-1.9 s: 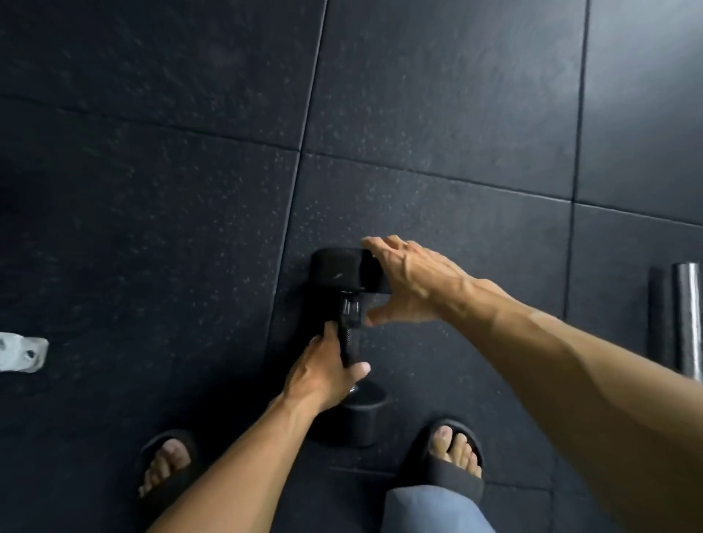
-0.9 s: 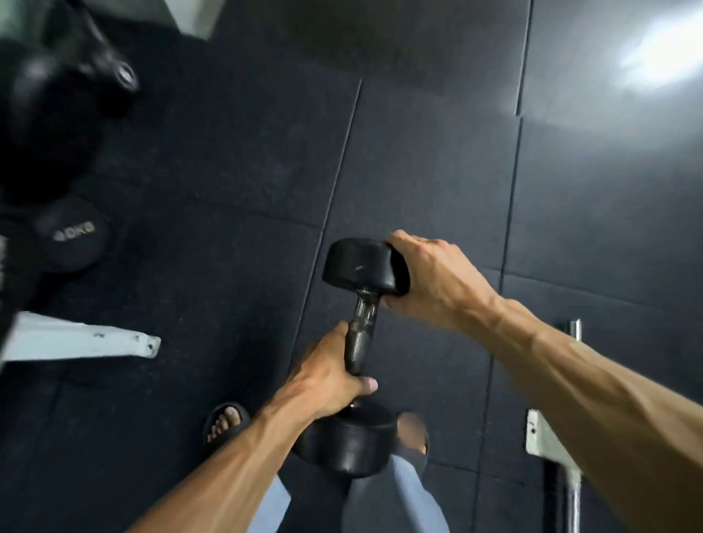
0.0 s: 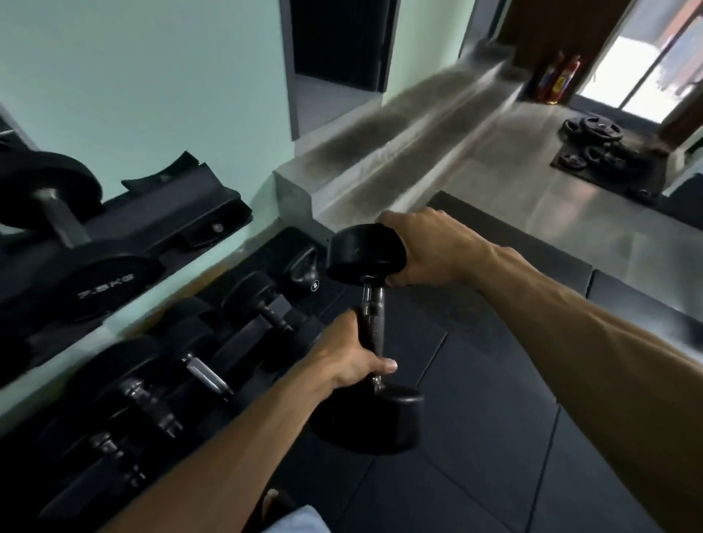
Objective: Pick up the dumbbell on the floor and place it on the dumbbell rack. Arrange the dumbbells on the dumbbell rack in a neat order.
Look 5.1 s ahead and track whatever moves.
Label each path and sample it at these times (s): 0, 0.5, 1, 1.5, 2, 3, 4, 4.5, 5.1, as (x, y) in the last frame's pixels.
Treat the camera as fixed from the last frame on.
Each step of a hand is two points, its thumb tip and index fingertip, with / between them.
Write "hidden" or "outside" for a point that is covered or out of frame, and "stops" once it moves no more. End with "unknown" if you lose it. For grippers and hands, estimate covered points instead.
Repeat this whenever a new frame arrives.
black dumbbell with dark contoured handle: (372, 327) (271, 226) (204, 185) (199, 196) (195, 196) (192, 189) (185, 182) stops
left hand: (399, 365)/(379, 323) (291, 239)/(271, 220) (228, 187)/(206, 179) (220, 191)/(196, 191) (211, 184)/(191, 186) (233, 219)/(201, 202) (199, 208)/(159, 192) (116, 279)/(72, 262) (125, 276)/(82, 275)
right hand: (386, 281)/(380, 237) (267, 179)/(254, 151) (192, 139)/(172, 120) (184, 155)/(157, 139) (179, 158)/(152, 133) (180, 152)/(159, 130) (123, 179)/(85, 135) (73, 185)/(44, 155) (49, 187)/(24, 168)

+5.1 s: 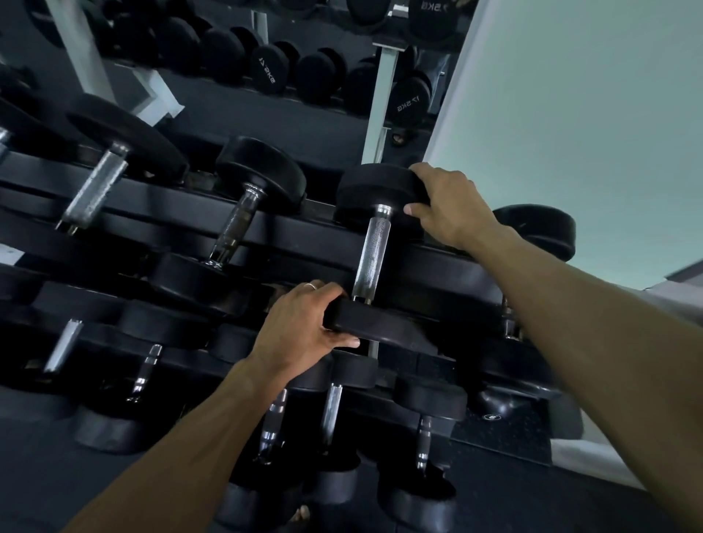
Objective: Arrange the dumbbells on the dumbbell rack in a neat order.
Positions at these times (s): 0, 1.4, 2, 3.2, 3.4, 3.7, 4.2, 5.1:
wide black dumbbell with straight chrome handle: (93, 190) (93, 190) (93, 190) (93, 190) (88, 185) (115, 196) (110, 192) (95, 187)
left hand: (363, 348)/(342, 308) (205, 319)/(210, 239) (208, 320)/(210, 262) (48, 244)/(57, 189) (27, 259)/(37, 188) (42, 261)/(38, 217) (46, 262)/(33, 223) (22, 265)/(28, 199)
right hand: (406, 208)/(409, 175) (260, 200)/(278, 135) (259, 183)/(256, 128) (100, 176)/(126, 99) (108, 162)/(134, 93) (131, 153)/(141, 113) (132, 147)/(140, 119) (59, 129)/(78, 80)

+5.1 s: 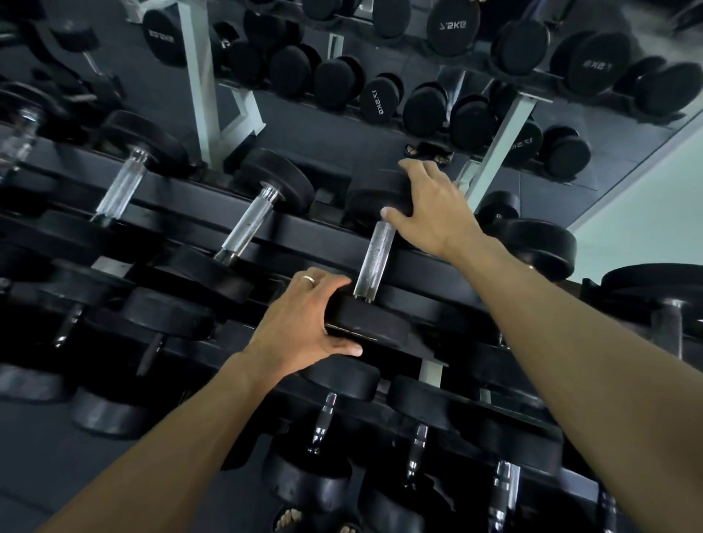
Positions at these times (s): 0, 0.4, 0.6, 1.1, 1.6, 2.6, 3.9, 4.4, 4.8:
left hand: (363, 351)/(352, 278) (259, 301)/(249, 236) (217, 304)/(221, 235) (210, 292)/(208, 256) (214, 295)/(208, 260) (85, 251)/(86, 198) outside outside outside
right hand: (384, 210)/(401, 161) (278, 216)/(294, 161) (260, 201)/(286, 145) (286, 192)/(294, 174) (272, 188)/(282, 165) (139, 176)/(161, 131) (13, 129)/(35, 86) (34, 111)/(46, 95) (34, 113)/(46, 95)

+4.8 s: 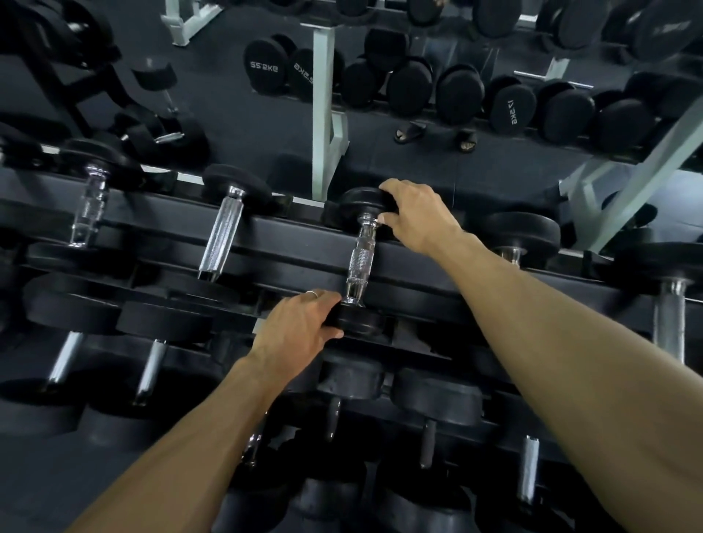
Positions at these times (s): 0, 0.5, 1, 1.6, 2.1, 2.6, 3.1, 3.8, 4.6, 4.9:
left hand: (343, 330)/(337, 297) (300, 336)/(289, 288) (201, 309)/(182, 255) (190, 293)/(195, 266) (191, 297)/(196, 265) (104, 293)/(94, 255) (55, 273)/(58, 238) (53, 267)/(63, 233) outside outside
right hand: (381, 217)/(381, 192) (300, 226)/(306, 180) (247, 207)/(249, 153) (240, 187)/(236, 173) (242, 187)/(238, 174) (143, 192)/(149, 156) (93, 165)/(97, 130) (109, 166)/(116, 143) outside outside

